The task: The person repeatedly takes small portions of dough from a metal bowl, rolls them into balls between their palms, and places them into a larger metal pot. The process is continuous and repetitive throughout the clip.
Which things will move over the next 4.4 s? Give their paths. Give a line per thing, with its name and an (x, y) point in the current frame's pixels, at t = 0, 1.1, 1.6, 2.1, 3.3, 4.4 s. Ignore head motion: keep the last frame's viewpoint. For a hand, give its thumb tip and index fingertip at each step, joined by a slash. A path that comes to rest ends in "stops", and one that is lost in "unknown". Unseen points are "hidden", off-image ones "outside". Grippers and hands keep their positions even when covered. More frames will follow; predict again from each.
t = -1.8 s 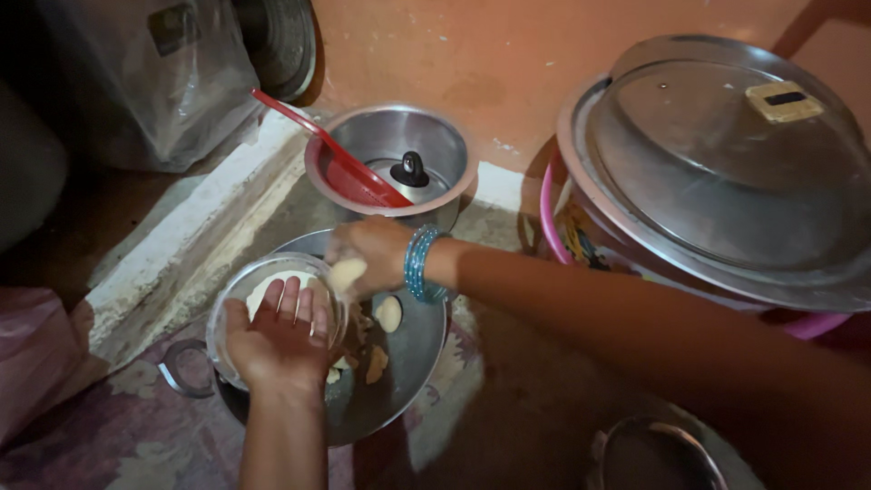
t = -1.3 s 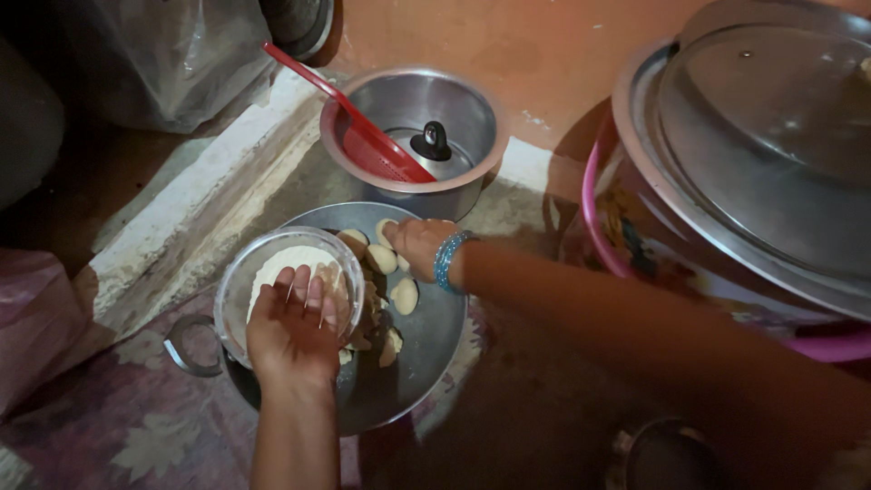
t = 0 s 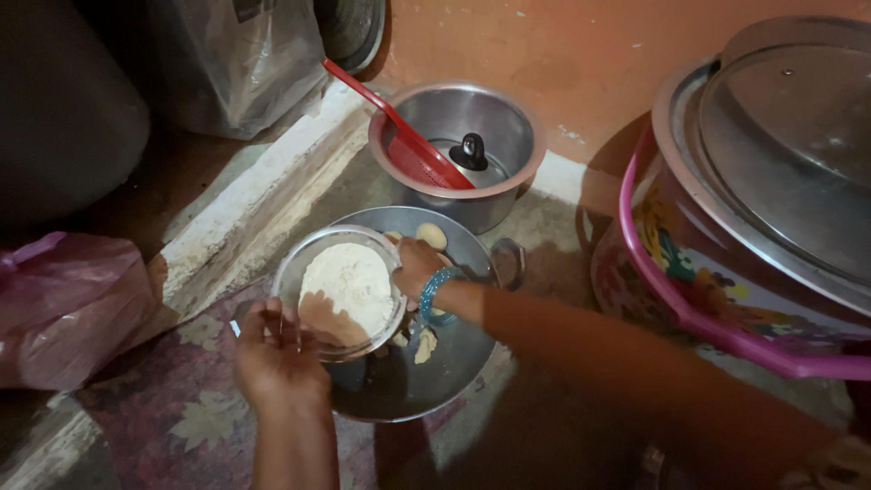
small steel bowl of flour: (340, 293) (360, 254) stops
left hand: (254, 316)/(259, 307) (263, 331)/(269, 326) (309, 318)/(298, 304) (315, 324)/(297, 310) (302, 351)/(298, 338) (310, 346)/(304, 325)
right hand: (397, 272)/(402, 261) (414, 238)/(420, 236) (394, 255)/(391, 224) (362, 278)/(344, 268) (424, 345)/(410, 333) (375, 361)/(369, 321)

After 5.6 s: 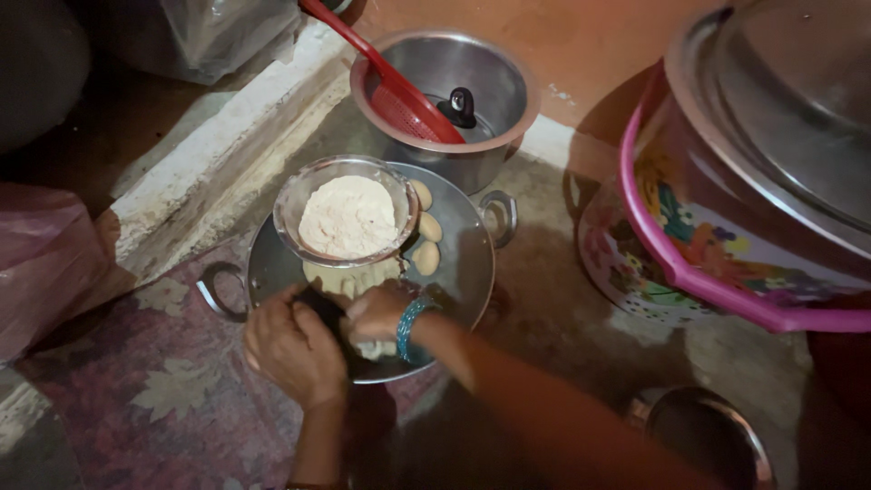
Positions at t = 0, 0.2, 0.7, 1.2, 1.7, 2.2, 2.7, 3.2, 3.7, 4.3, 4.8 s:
ragged piece of dough: (373, 346) (355, 307) (360, 303) (365, 299) (365, 299) (365, 299) hidden hidden hidden (375, 310) (399, 308)
left hand: (296, 306)/(294, 291) (281, 312)/(278, 293) (270, 314)/(271, 295) (278, 305)/(279, 287) (290, 306)/(286, 287) (303, 312)/(294, 295) (301, 303)/(298, 287) (307, 301)/(305, 287) (307, 302)/(306, 290) (302, 304)/(305, 288) (299, 314)/(307, 293)
right hand: (362, 338)/(368, 330) (361, 318)/(358, 304) (315, 304)/(313, 296) (303, 253)/(330, 245) (333, 241)/(330, 228) (407, 298)/(380, 268) (380, 317)/(368, 271) (382, 294)/(379, 287) (384, 311)/(371, 296) (395, 327)/(383, 311) (416, 318)/(414, 303)

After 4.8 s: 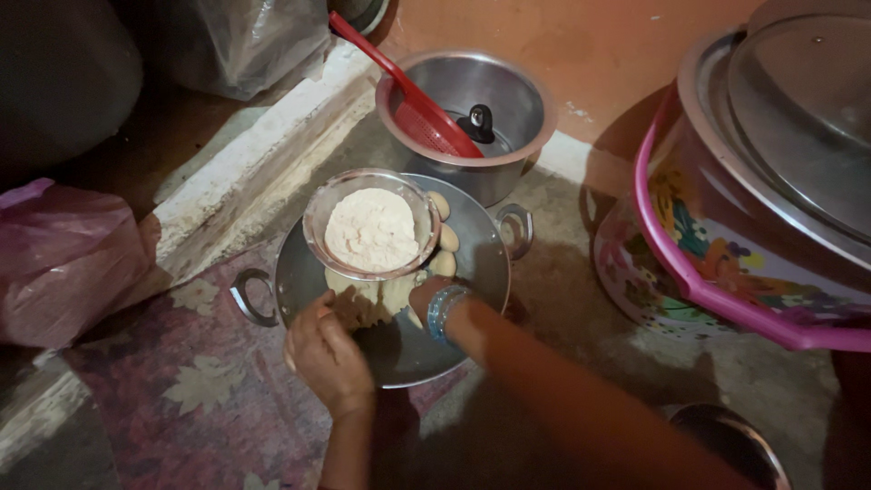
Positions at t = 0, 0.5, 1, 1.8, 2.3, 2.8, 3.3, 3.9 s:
ragged piece of dough: (415, 313) (415, 328) hidden hidden (382, 341) stops
left hand: (322, 315)/(330, 295) (318, 315)/(331, 300) (315, 313)/(328, 297) (318, 310)/(330, 297) (318, 304)/(328, 294) (328, 301)/(331, 292) (335, 314)/(334, 298) (342, 310)/(338, 296)
right hand: (431, 324)/(429, 310) (434, 331)/(430, 313) (423, 329)/(416, 316) (367, 307)/(358, 303) (373, 268)/(358, 252) (381, 251)/(358, 245) (431, 304)/(411, 289) (407, 300)/(398, 255)

